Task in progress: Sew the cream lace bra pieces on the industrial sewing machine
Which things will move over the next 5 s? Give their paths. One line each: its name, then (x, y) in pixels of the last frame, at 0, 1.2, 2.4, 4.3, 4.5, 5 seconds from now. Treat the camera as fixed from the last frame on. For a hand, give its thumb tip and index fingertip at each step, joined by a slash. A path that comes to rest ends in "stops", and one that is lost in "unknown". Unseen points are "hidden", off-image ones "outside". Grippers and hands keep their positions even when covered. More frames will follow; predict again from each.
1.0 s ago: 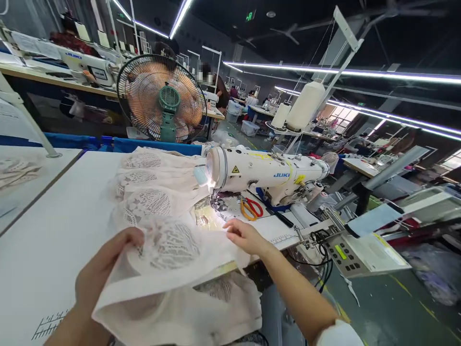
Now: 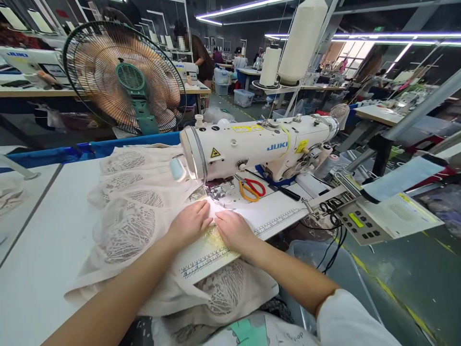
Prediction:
cream lace bra piece: (138, 242) (144, 229) (146, 228) (149, 233) (149, 243) (158, 239)
left hand: (209, 219)/(209, 207) (211, 208)/(210, 204) (198, 215)/(206, 211) (150, 198)/(140, 206) (190, 199)/(188, 193) (197, 187)/(192, 181)
right hand: (216, 228)/(212, 223) (219, 234)/(214, 229) (218, 233)/(212, 224) (219, 219)/(217, 221) (215, 218)/(213, 219) (195, 229)/(192, 217)

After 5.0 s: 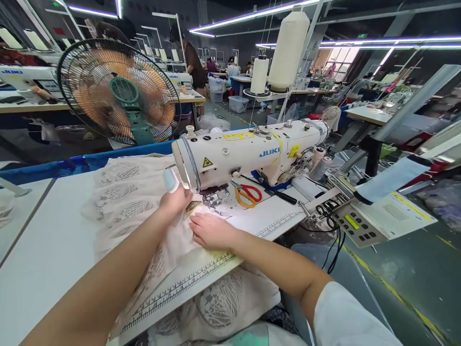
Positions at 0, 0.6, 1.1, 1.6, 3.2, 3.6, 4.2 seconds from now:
cream lace bra piece: (155, 252) (139, 241) (141, 237) (141, 230) (149, 217) (125, 218) (131, 178)
cream lace bra piece: (220, 305) (220, 305) (220, 305) (220, 305) (220, 305) (215, 311) (217, 319)
left hand: (193, 196)/(189, 190) (201, 221)/(205, 214) (203, 218)/(205, 213) (202, 216)/(204, 211) (186, 226)/(179, 239) (152, 252)/(152, 249) (160, 320)/(176, 292)
right hand: (192, 240)/(189, 227) (208, 240)/(206, 235) (210, 237)/(208, 232) (210, 236)/(208, 230) (211, 236)/(207, 228) (239, 294)/(233, 288) (244, 283)/(235, 278)

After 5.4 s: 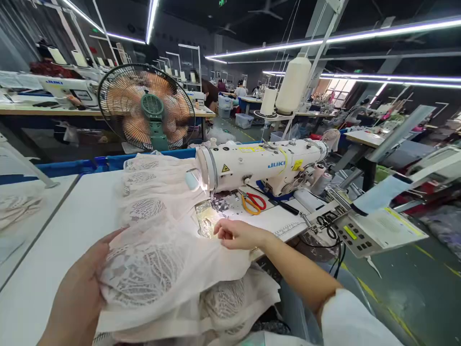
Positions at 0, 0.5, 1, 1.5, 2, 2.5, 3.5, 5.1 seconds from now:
cream lace bra piece: (155, 269) (156, 241) (152, 241) (152, 234) (153, 229) (156, 228) (159, 224) (165, 227)
left hand: (118, 240)/(127, 230) (142, 222)/(134, 216) (217, 227)/(217, 220) (215, 218)/(215, 212) (213, 213)/(213, 210) (212, 228)/(217, 226) (212, 225)/(216, 226) (141, 231)/(146, 226)
right hand: (221, 247)/(212, 239) (209, 226)/(206, 230) (217, 237)/(214, 227) (223, 245)/(220, 236) (219, 243)/(216, 236) (218, 242)/(214, 237) (221, 239)/(218, 237) (226, 227)/(219, 227)

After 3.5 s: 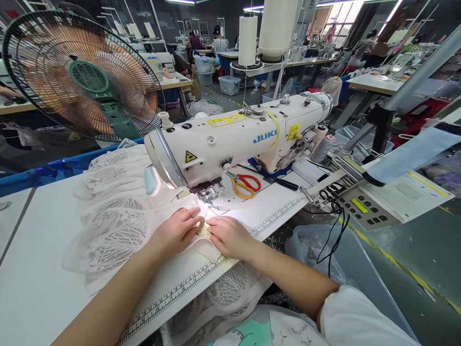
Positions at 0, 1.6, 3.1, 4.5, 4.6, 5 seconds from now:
cream lace bra piece: (124, 242) (130, 243) (131, 251) (137, 244) (136, 243) (134, 239)
left hand: (196, 226)/(203, 223) (98, 259)/(112, 244) (194, 229)/(200, 217) (198, 220)/(200, 210) (198, 220)/(200, 208) (196, 215)/(197, 210)
right hand: (210, 238)/(207, 235) (208, 231)/(199, 233) (194, 253)/(195, 238) (201, 248)/(199, 236) (202, 248)/(199, 235) (199, 248)/(198, 229)

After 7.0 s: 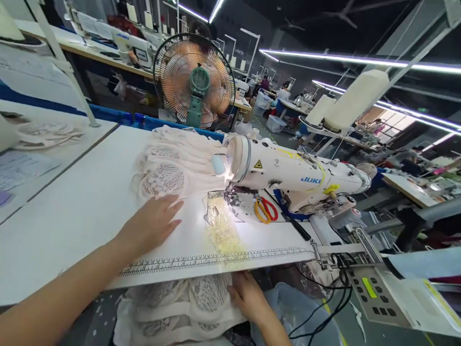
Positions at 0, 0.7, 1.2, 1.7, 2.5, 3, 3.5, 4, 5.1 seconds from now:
cream lace bra piece: (166, 175) (168, 164) stops
cream lace bra piece: (194, 306) (222, 320) (160, 288) (152, 221) (153, 210) (155, 207) (154, 203) (159, 199) (170, 193)
left hand: (177, 220)/(183, 208) outside/(207, 281) (117, 248)/(153, 234) (128, 194)/(123, 180) (219, 215)/(220, 207) (222, 209)/(222, 203) (221, 204)/(220, 201) (215, 215)/(221, 217) (218, 198)/(219, 198)
right hand: (234, 289)/(229, 274) outside (235, 277)/(230, 273) (220, 216)/(216, 218) (229, 234)/(224, 228) (227, 233)/(222, 228) (222, 234)/(218, 225) (218, 231)/(214, 226) (229, 223)/(223, 223)

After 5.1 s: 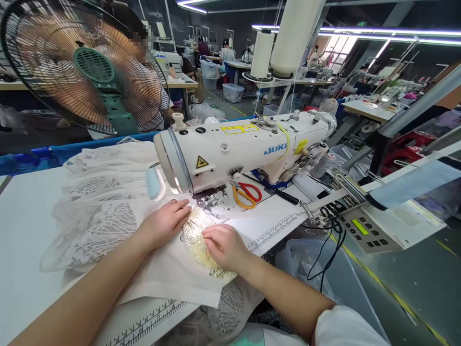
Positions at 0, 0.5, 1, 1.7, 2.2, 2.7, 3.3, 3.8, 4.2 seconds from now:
cream lace bra piece: (115, 245) (128, 271) (125, 319) (140, 270) (138, 258) (134, 254) (122, 247) (124, 237) (127, 238)
left hand: (186, 215)/(191, 211) (99, 285)/(125, 255) (93, 284)/(116, 274) (171, 200)/(173, 197) (152, 193)/(150, 184) (146, 201)/(151, 198) (196, 237)/(198, 223) (192, 213)/(190, 213) (192, 205)/(189, 201)
right hand: (208, 239)/(202, 242) (207, 303)/(196, 304) (232, 251)/(227, 250) (201, 250)/(200, 245) (204, 251)/(201, 246) (199, 252)/(193, 246) (209, 253)/(204, 246) stops

